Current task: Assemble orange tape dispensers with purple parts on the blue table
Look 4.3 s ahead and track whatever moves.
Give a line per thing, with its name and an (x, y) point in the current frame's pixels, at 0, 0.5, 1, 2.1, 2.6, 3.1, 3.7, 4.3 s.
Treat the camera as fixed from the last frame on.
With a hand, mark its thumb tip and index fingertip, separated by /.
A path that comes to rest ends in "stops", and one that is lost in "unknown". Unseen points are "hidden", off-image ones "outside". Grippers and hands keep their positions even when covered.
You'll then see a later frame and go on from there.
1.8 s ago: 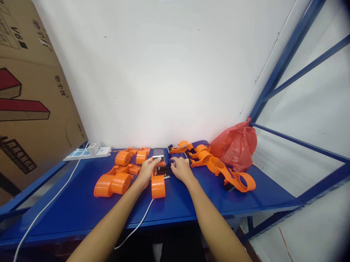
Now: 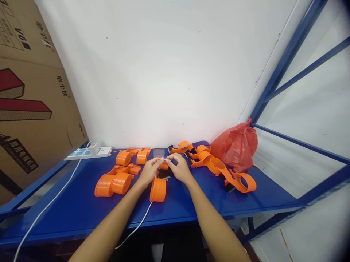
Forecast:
orange tape dispenser: (159, 183) (148, 175) (152, 172) hidden (129, 177) stops
orange tape dispenser: (182, 147) (182, 147) (182, 147) (182, 147) (182, 147) (181, 148) (181, 141) (158, 158)
purple plastic plate: hidden hidden hidden hidden hidden hidden (177, 140) (156, 149)
black blade strip: (171, 148) (171, 148) (171, 148) (171, 148) (171, 148) (170, 148) (171, 139) (150, 140)
left hand: (164, 158)/(163, 165) (148, 149)/(155, 160) (148, 149)/(152, 157) (189, 187)/(188, 191) (164, 153)/(166, 158) unknown
right hand: (167, 160)/(166, 161) (168, 172)/(167, 173) (162, 173)/(159, 162) unknown

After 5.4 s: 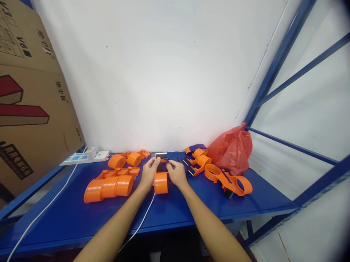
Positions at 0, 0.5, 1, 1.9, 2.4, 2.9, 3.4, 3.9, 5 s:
orange tape dispenser: (161, 176) (161, 175) (154, 172) (161, 177) (162, 183) (160, 181) (161, 182) (160, 184) (156, 181)
purple plastic plate: hidden hidden (178, 156) (168, 165) (169, 167) (169, 167) (168, 168) (166, 168) (176, 163)
black blade strip: (161, 155) (160, 153) (154, 151) (162, 157) (161, 160) (159, 160) (159, 161) (159, 162) (155, 159)
left hand: (160, 157)/(162, 159) (157, 156)/(159, 159) (151, 152)/(155, 156) (160, 157)/(160, 162) (165, 160)/(162, 165) (162, 158)/(159, 165) (163, 159)/(159, 165) (164, 159)/(160, 167) (160, 157)/(156, 162)
right hand: (167, 162)/(162, 164) (167, 161)/(162, 164) (180, 158)/(180, 149) (168, 164)/(167, 154) (167, 166)/(164, 158) (166, 167)/(163, 157) (167, 168)/(163, 158) (167, 169)/(163, 160) (175, 161)/(172, 160)

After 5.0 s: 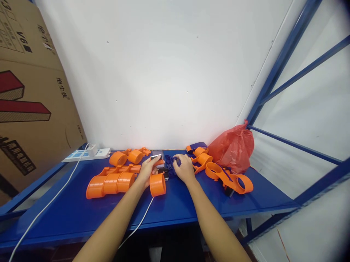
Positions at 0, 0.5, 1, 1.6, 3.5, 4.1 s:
orange tape dispenser: (157, 178) (159, 181) (152, 178) (145, 174) (150, 168) (163, 156)
black blade strip: (156, 157) (159, 159) (167, 159) hidden hidden hidden
right hand: (175, 160)/(173, 158) (169, 164)/(168, 160) (168, 162)/(166, 159) (154, 177)/(154, 175) (161, 179)/(158, 172) (174, 159)/(174, 151)

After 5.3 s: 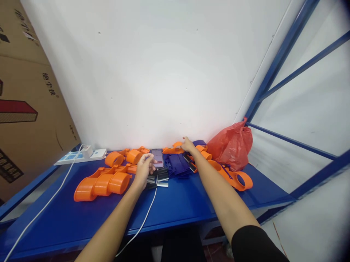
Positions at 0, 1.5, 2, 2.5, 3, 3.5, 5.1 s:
orange tape dispenser: (204, 156) (195, 145) (155, 158) (156, 173) (160, 176) (162, 177) (157, 175)
purple plastic plate: hidden (188, 145) (151, 152) hidden hidden hidden (181, 154)
black blade strip: hidden (180, 146) (141, 145) (157, 150) (160, 153) (161, 154) (155, 151)
left hand: (154, 155)/(151, 156) (163, 162)/(161, 157) unknown
right hand: (178, 146)/(182, 138) (191, 138)/(199, 133) (158, 153)/(167, 162) (162, 160)/(164, 164) (165, 161)/(164, 164) (167, 162)/(168, 167) (183, 155)/(183, 148)

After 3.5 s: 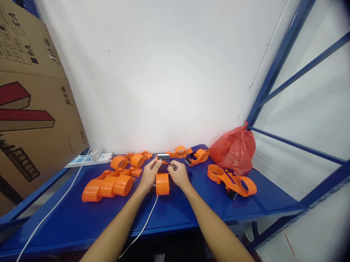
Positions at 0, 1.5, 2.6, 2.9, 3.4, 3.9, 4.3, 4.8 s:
orange tape dispenser: (162, 178) (156, 175) (164, 183) (165, 184) (162, 184) (163, 183) (161, 184) (163, 186)
purple plastic plate: hidden (183, 158) (172, 167) (171, 168) (171, 169) (169, 169) (167, 168) (171, 169)
black blade strip: (163, 157) (157, 154) (162, 161) stops
left hand: (162, 160)/(165, 159) (155, 155)/(160, 160) (166, 163)/(165, 163) (165, 162)/(163, 167) (163, 161)/(161, 168) (163, 160)/(161, 167) (162, 160)/(161, 169) (165, 162)/(162, 168)
right hand: (168, 165)/(170, 170) (185, 158)/(184, 151) (168, 167)/(166, 157) (168, 168)/(165, 157) (167, 169)/(164, 157) (169, 170)/(164, 159) (168, 172)/(163, 161) (168, 169)/(165, 161)

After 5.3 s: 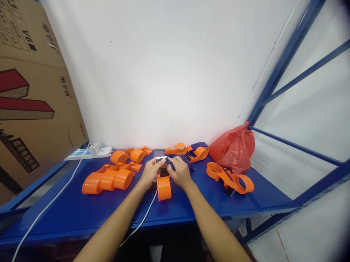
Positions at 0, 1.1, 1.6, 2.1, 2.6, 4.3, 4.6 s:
orange tape dispenser: (164, 181) (161, 180) (161, 184) (144, 170) hidden (146, 171) (149, 172)
black blade strip: (161, 159) (160, 158) (165, 162) (167, 171) hidden hidden hidden
left hand: (165, 158)/(163, 165) (164, 157)/(162, 162) (163, 156)/(163, 163) (141, 148)/(148, 149) unknown
right hand: (172, 162)/(167, 159) (174, 166)/(170, 163) (170, 165)/(167, 159) (165, 171)/(163, 167) (165, 166)/(162, 165) (174, 163)/(175, 167) (163, 181)/(163, 182)

